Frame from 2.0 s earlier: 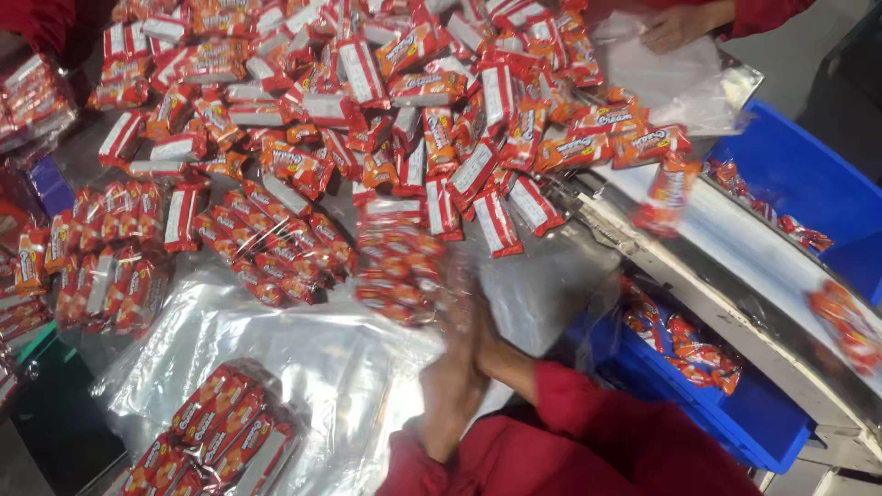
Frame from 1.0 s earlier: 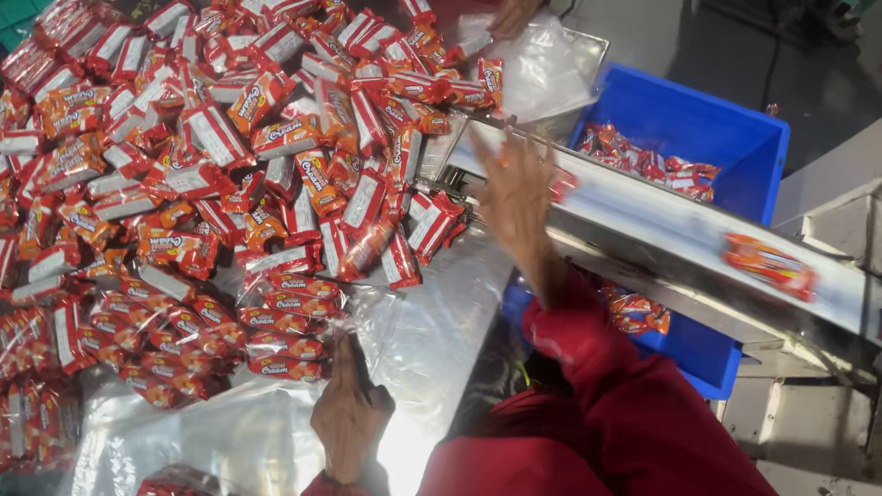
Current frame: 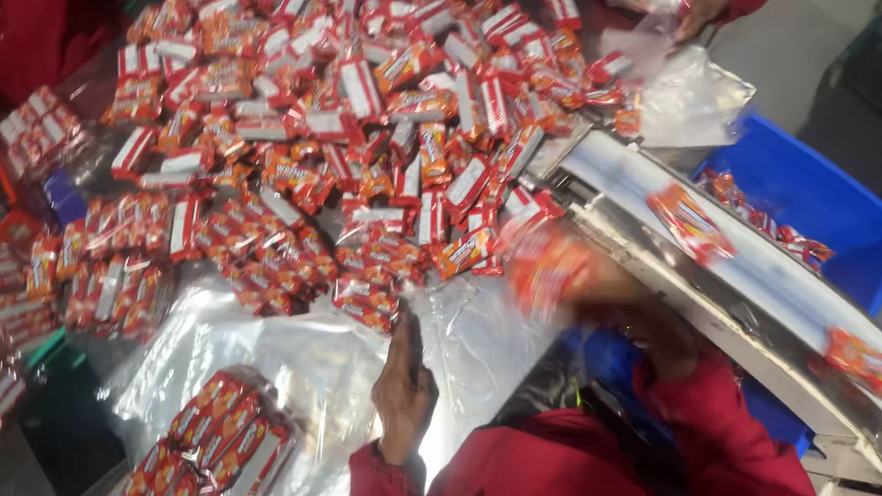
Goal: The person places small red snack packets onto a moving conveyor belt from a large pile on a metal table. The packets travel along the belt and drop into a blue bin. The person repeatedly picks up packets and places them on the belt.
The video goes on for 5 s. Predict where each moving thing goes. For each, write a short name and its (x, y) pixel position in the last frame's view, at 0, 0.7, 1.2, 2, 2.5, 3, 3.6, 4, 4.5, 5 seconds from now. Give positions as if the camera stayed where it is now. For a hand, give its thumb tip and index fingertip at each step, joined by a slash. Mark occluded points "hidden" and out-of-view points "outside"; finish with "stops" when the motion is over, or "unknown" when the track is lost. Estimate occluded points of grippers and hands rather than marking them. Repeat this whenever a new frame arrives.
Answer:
clear plastic bag of snack packets: (389, 273) (383, 272) (395, 268) (372, 275) (250, 252) stops
clear plastic bag: hidden hidden hidden hidden hidden (405, 301) (437, 306) (425, 314) (391, 319) (397, 298)
bunch of red snack packets: (551, 273) (437, 280) (437, 280) (393, 298) (266, 277) stops
bunch of red snack packets: hidden (660, 204) (585, 142) (415, 262) (299, 222) stops
bunch of red and white snack packets: hidden hidden hidden hidden hidden hidden (513, 253) (499, 235) (507, 276) (615, 152)
left hand: (417, 367)/(406, 311) (419, 328)/(405, 295) (440, 371)/(452, 329) (427, 350)/(410, 303) (441, 335)/(427, 306) (419, 325)/(404, 297) (418, 324)/(403, 307) (443, 359)/(434, 355) (413, 368)/(422, 365) (425, 345)/(423, 341)
right hand: (573, 250)/(538, 239) (565, 229)/(578, 190) (567, 174)/(599, 129) (427, 326)/(425, 309) (427, 310)/(427, 280) (521, 188)/(554, 144) (525, 282)/(502, 242) (490, 261)/(495, 227) (518, 305)/(506, 264) (616, 195)/(637, 134)

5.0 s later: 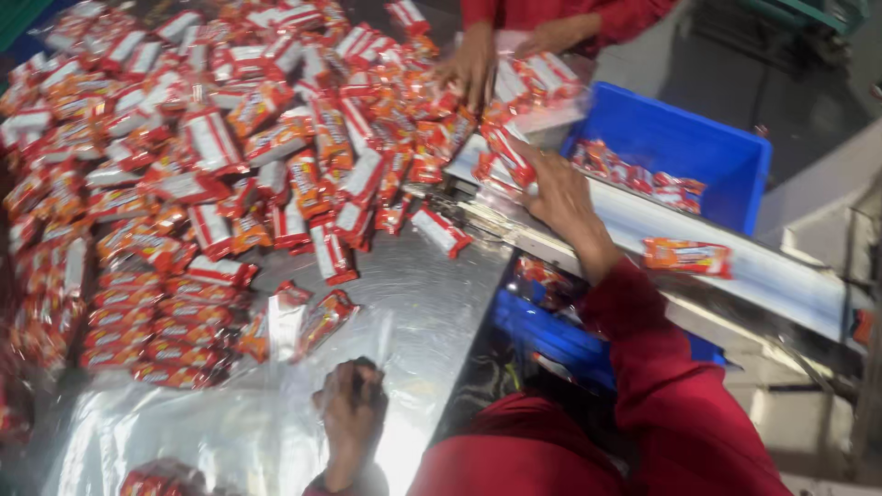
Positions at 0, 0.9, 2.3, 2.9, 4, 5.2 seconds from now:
clear plastic bag: (331, 338) (324, 343) (400, 303) (393, 292) (332, 316) (346, 325)
bunch of red and white snack packets: (506, 158) (347, 347) (396, 303) (396, 303) (337, 321) (313, 342)
bunch of red-orange snack packets: hidden hidden hidden (461, 157) (354, 285) (340, 300)
left hand: (368, 378)/(365, 375) (351, 379)/(339, 350) (427, 393)/(407, 357) (420, 385)/(425, 340) (432, 386)/(431, 332) (404, 412)/(392, 368)
right hand: (517, 197)/(521, 139) (375, 378)/(371, 320) (588, 237)/(613, 216) (473, 179)/(467, 139) (389, 367)/(380, 325) (506, 179)/(511, 126)

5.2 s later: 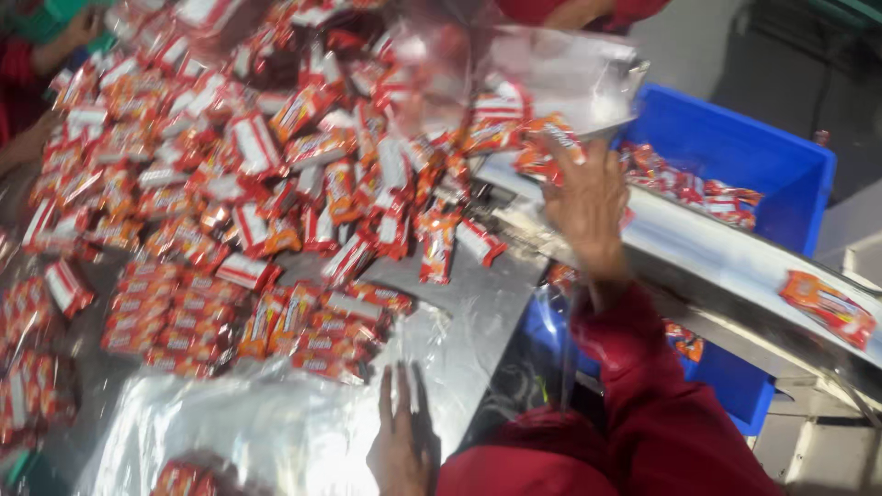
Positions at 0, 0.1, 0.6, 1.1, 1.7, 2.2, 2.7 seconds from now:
clear plastic bag: (361, 331) (361, 331) (348, 336) (337, 311) (343, 306) (348, 297) (337, 304)
bunch of red and white snack packets: (338, 344) (338, 344) (338, 344) (303, 324) stops
bunch of red-orange snack packets: (365, 300) (365, 300) (365, 300) (310, 283) stops
bunch of red-orange snack packets: (551, 149) (520, 130) (425, 341) (378, 309) (391, 295) (392, 288) (381, 293)
left hand: (418, 411)/(408, 367) (429, 418)/(426, 374) (421, 397)/(393, 352) (409, 366)/(399, 342) (406, 357)/(398, 332) (380, 344)/(390, 319) (402, 357)/(392, 321)
right hand: (528, 177)/(535, 123) (527, 181)/(540, 115) (428, 370)/(422, 318) (410, 339)/(424, 278) (568, 372)/(568, 358) (383, 492)/(365, 484) (621, 223)/(656, 176)

